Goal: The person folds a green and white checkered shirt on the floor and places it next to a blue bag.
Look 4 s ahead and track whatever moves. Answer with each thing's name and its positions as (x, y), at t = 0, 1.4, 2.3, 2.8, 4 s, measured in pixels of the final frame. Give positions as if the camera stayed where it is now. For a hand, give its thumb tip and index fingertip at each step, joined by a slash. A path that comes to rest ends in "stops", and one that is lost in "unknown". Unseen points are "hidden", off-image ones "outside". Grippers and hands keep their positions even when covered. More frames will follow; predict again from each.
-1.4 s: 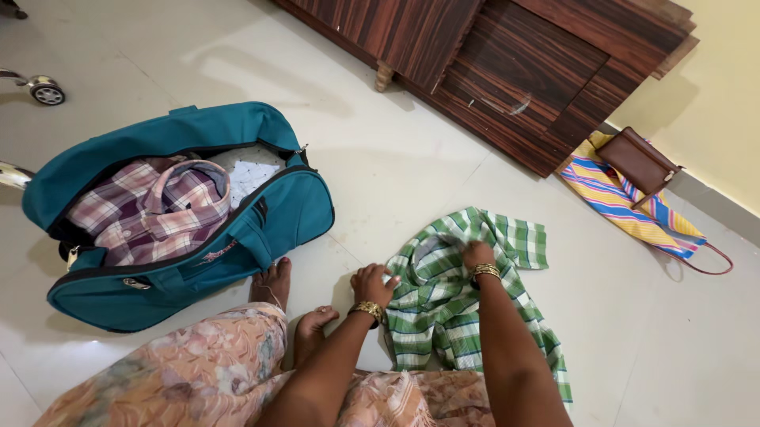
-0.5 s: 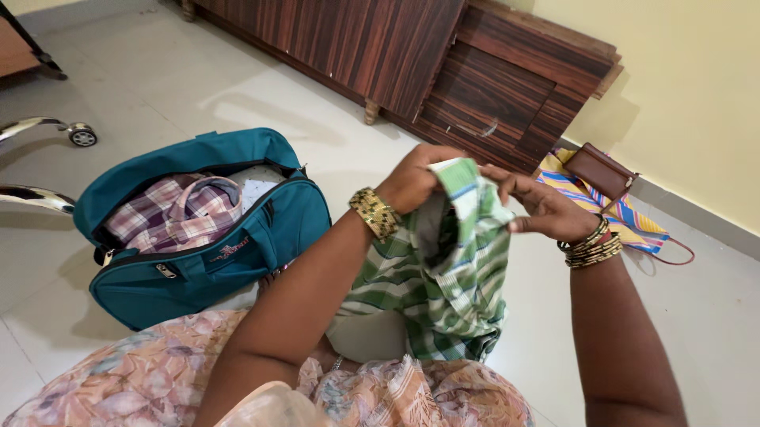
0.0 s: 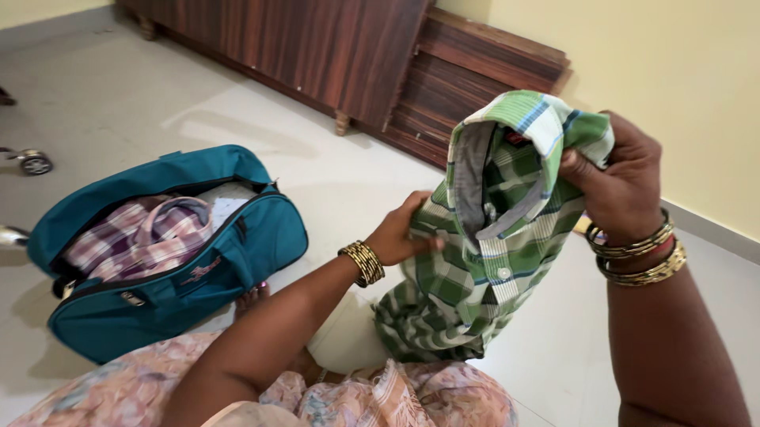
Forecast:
green and white checkered shirt: (487, 231) (608, 193) (448, 233) (457, 238) (446, 240)
left hand: (438, 242)/(436, 201) (517, 34)/(510, 41) (383, 305)/(382, 283) (371, 316)/(371, 316) (368, 314)/(362, 304)
right hand: (561, 158)/(565, 153) (755, 269)/(759, 260) (458, 306)/(463, 289) (434, 349)/(445, 330) (461, 278)/(459, 277)

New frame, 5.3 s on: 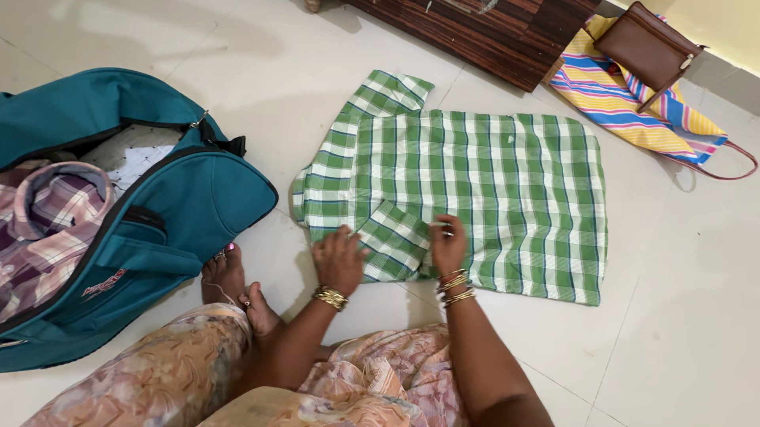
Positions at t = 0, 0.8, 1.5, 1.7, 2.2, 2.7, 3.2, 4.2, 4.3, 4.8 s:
green and white checkered shirt: (457, 199) (459, 214) (459, 214) (459, 214) (450, 228) (445, 215) (457, 215) (454, 244) stops
left hand: (357, 247)/(353, 236) (393, 267)/(376, 229) (368, 292)/(365, 237) (330, 295)/(336, 273) (328, 272)/(329, 260) (331, 215)/(328, 215) (334, 214)/(330, 214) (380, 268)/(375, 234) (379, 273)/(375, 239) (385, 261)/(377, 230)
right hand: (431, 226)/(437, 219) (520, 244)/(550, 234) (544, 295)/(559, 273) (566, 348)/(582, 313) (617, 329)/(617, 323) (597, 240)/(605, 244) (590, 259)/(611, 267) (512, 289)/(531, 268) (526, 303)/(547, 280) (540, 244)/(549, 247)

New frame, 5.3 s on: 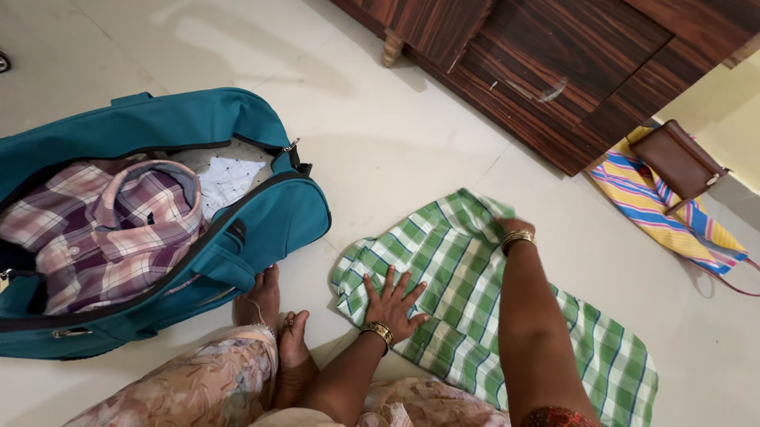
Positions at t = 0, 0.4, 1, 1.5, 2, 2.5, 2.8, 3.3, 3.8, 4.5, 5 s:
green and white checkered shirt: (484, 306) (491, 325) (488, 326) (488, 326) (488, 326) (488, 326) (488, 326) (479, 325) (495, 342) (512, 352) (512, 352)
left hand: (426, 314)/(423, 282) (425, 312)/(418, 280) (424, 313)/(415, 283) (419, 311)/(412, 281) (460, 261)/(459, 229) (449, 256)/(446, 222) (428, 224)/(440, 205) (419, 237)/(430, 231) (398, 283)/(398, 280) (463, 317)/(458, 280) (440, 271)/(431, 238)
right hand: (495, 209)/(508, 219) (491, 278)/(485, 261) (509, 298)/(522, 276) (584, 335)/(604, 326) (581, 333)/(604, 323) (582, 328)/(609, 318) (615, 334)/(627, 312) (607, 337)/(606, 326) (619, 418)/(609, 393) (561, 363)/(589, 353) (566, 369)/(590, 360)

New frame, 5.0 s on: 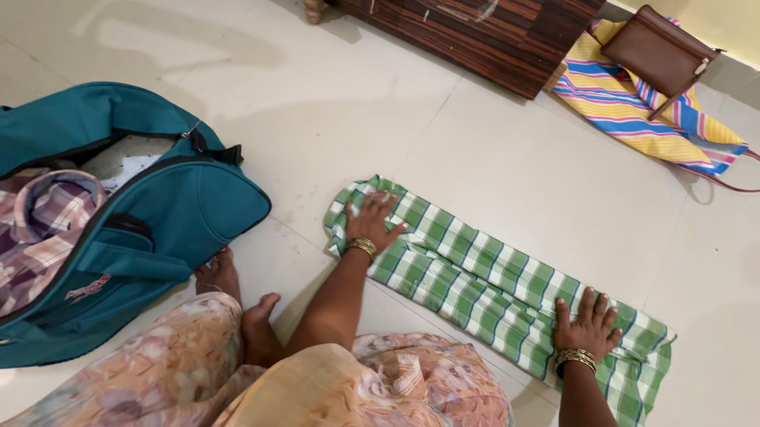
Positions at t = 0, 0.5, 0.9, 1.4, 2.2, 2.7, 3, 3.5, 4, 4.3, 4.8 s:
left hand: (405, 226)/(393, 195) (398, 225)/(388, 197) (391, 240)/(379, 213) (417, 247)/(416, 234) (411, 237)/(390, 210) (423, 235)/(396, 206) (425, 242)/(397, 209) (412, 241)/(383, 208) (413, 228)/(385, 196) (416, 222)/(393, 189) (408, 225)/(395, 190)

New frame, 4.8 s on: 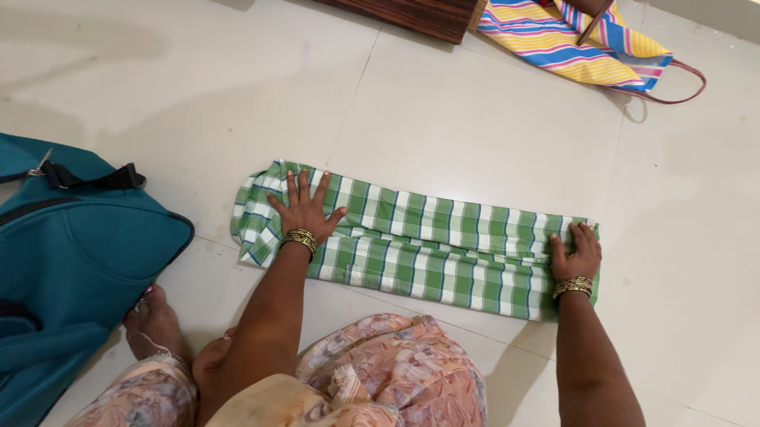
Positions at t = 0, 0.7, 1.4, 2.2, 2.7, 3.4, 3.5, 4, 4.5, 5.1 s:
left hand: (346, 209)/(325, 173) (348, 253)/(331, 213) (340, 257)/(321, 216) (335, 253)/(318, 213) (334, 248)/(319, 213) (338, 244)/(322, 210) (338, 246)/(323, 211) (330, 223)/(308, 204) (342, 235)/(323, 204) (385, 222)/(373, 196)
right hand: (554, 236)/(570, 227) (556, 226)/(572, 215) (508, 269)/(536, 241) (551, 269)/(585, 249) (560, 268)/(575, 257) (574, 255)/(587, 242) (546, 247)/(566, 231) (525, 260)/(546, 238) (520, 255)/(542, 234) (527, 261)/(547, 240)

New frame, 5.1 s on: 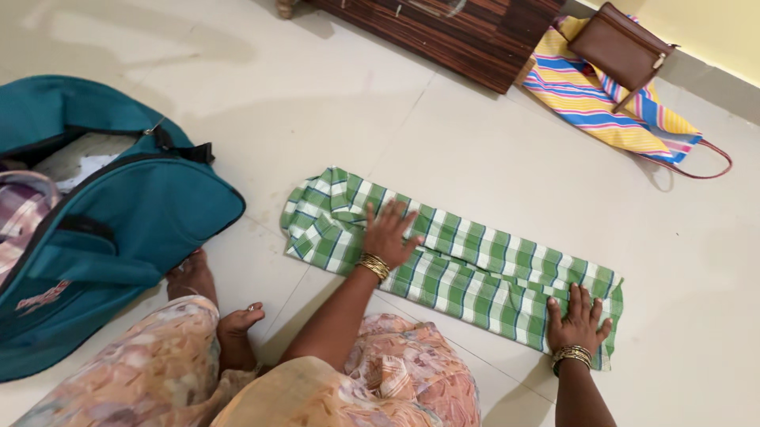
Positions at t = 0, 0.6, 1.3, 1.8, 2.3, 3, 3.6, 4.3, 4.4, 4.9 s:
green and white checkered shirt: (449, 263) (449, 263) (449, 263) (449, 263) (449, 263) (432, 261) (374, 246) (380, 237) (380, 237) (386, 232)
left hand: (422, 237)/(414, 211) (381, 206)/(366, 180) (477, 264)/(469, 230) (462, 252)/(456, 219) (454, 246)/(451, 215) (275, 201)/(284, 199) (288, 213)/(297, 214) (361, 230)/(359, 234) (379, 240)/(374, 242) (395, 266)/(383, 266)
right hand: (553, 301)/(575, 285) (552, 298)/(575, 282) (554, 301)/(576, 284) (552, 298)/(577, 282) (542, 301)/(571, 287) (550, 300)/(612, 316) (460, 244)/(474, 223) (515, 273)/(524, 262) (477, 292)/(499, 280) (473, 294)/(473, 279)

